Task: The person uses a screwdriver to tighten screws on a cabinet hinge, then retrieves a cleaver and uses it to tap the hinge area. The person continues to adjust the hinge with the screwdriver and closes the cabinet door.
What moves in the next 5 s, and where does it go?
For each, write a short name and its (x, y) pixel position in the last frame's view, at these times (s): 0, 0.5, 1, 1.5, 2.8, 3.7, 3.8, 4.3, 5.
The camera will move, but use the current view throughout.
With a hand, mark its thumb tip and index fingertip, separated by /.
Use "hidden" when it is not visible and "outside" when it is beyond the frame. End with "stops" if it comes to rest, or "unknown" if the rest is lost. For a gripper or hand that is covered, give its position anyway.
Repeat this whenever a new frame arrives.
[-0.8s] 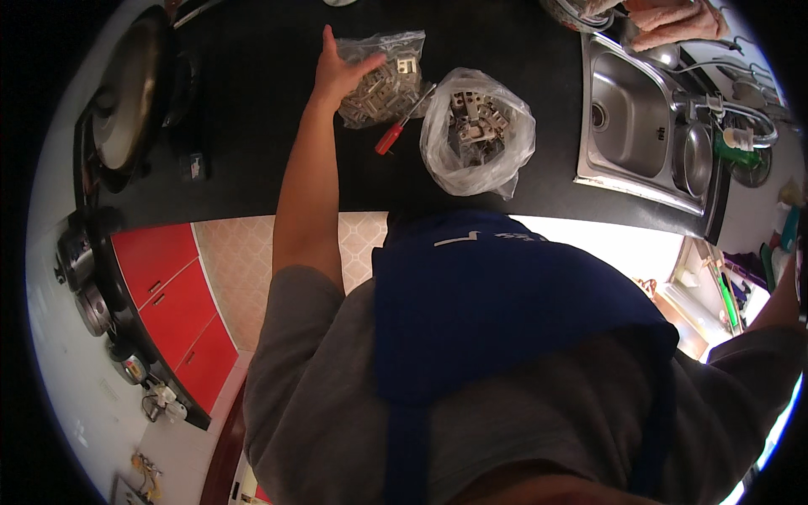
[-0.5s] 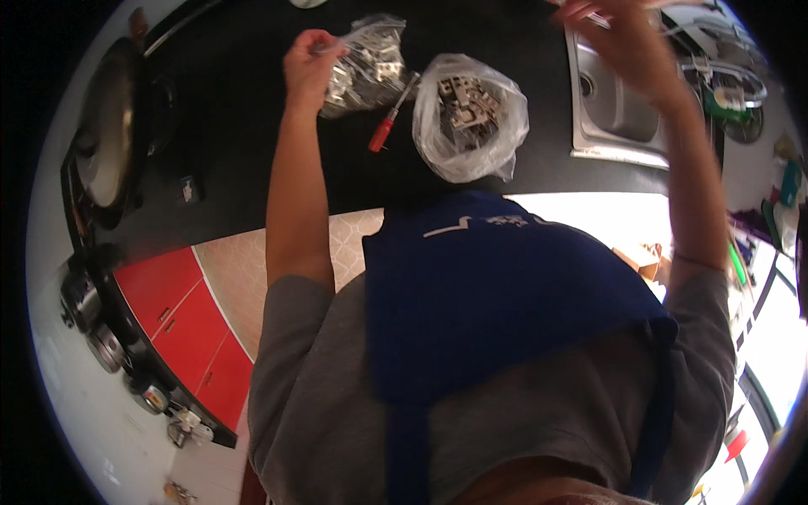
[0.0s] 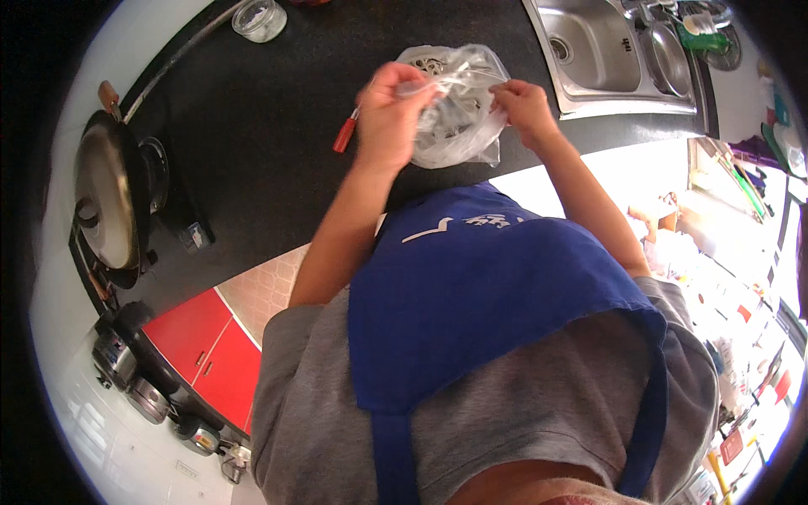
small zip bag of metal hinge parts: (452, 98) (502, 125) (480, 123) (480, 120) hidden hidden hidden hidden hidden
translucent white plastic bag of hinges: (454, 116) (494, 127) (463, 122) (461, 119) (449, 436) (429, 462) (427, 464) (423, 478) (403, 493)
red-handled screwdriver: (350, 126) (350, 126) (350, 126) (350, 126) hidden (440, 479) (438, 483) (438, 501) (406, 504)
left hand: (431, 89)/(424, 84) (445, 156)/(444, 143) (373, 148)/(369, 146) (417, 94)/(408, 83) (439, 432)/(458, 434) (430, 465)/(431, 465) (429, 468)/(429, 468) (433, 488)/(432, 486) (405, 496)/(403, 497)
right hand: (494, 91)/(491, 97) (594, 87)/(583, 79) (539, 106)/(533, 102) (521, 114)/(533, 87) (462, 454)/(458, 450) (427, 461)/(428, 464) (427, 461)/(425, 461) (417, 482)/(419, 481) (400, 495)/(401, 494)

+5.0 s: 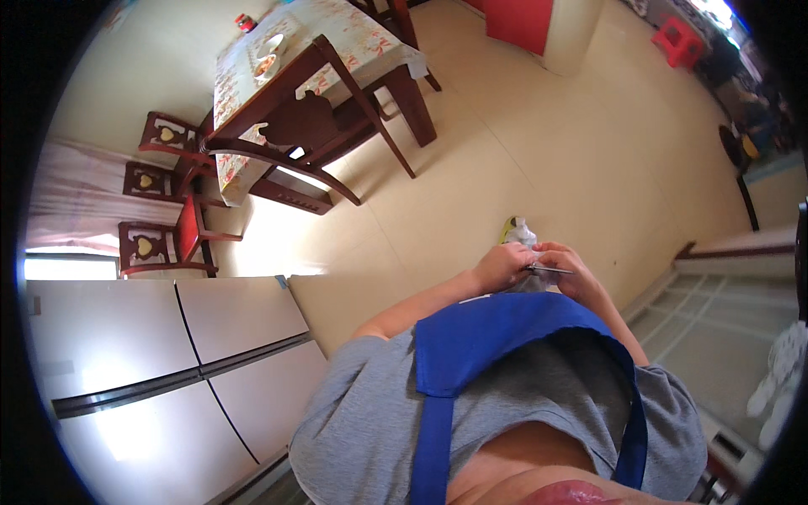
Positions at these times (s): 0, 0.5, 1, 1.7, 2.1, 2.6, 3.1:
translucent white plastic bag of hinges: (530, 263) (514, 121) (533, 39) outside outside outside outside
red-handled screwdriver: (535, 266) (506, 78) (527, 10) outside outside outside outside
red cabinet door: (518, 21) (518, 21) (518, 21) outside (544, 21) (545, 32) (510, 52)
left hand: (529, 272)/(535, 260) (521, 105)/(514, 111) (532, 36)/(533, 28) outside outside outside outside
right hand: (542, 257)/(534, 250) (524, 119)/(519, 103) (537, 37)/(537, 42) outside outside outside outside

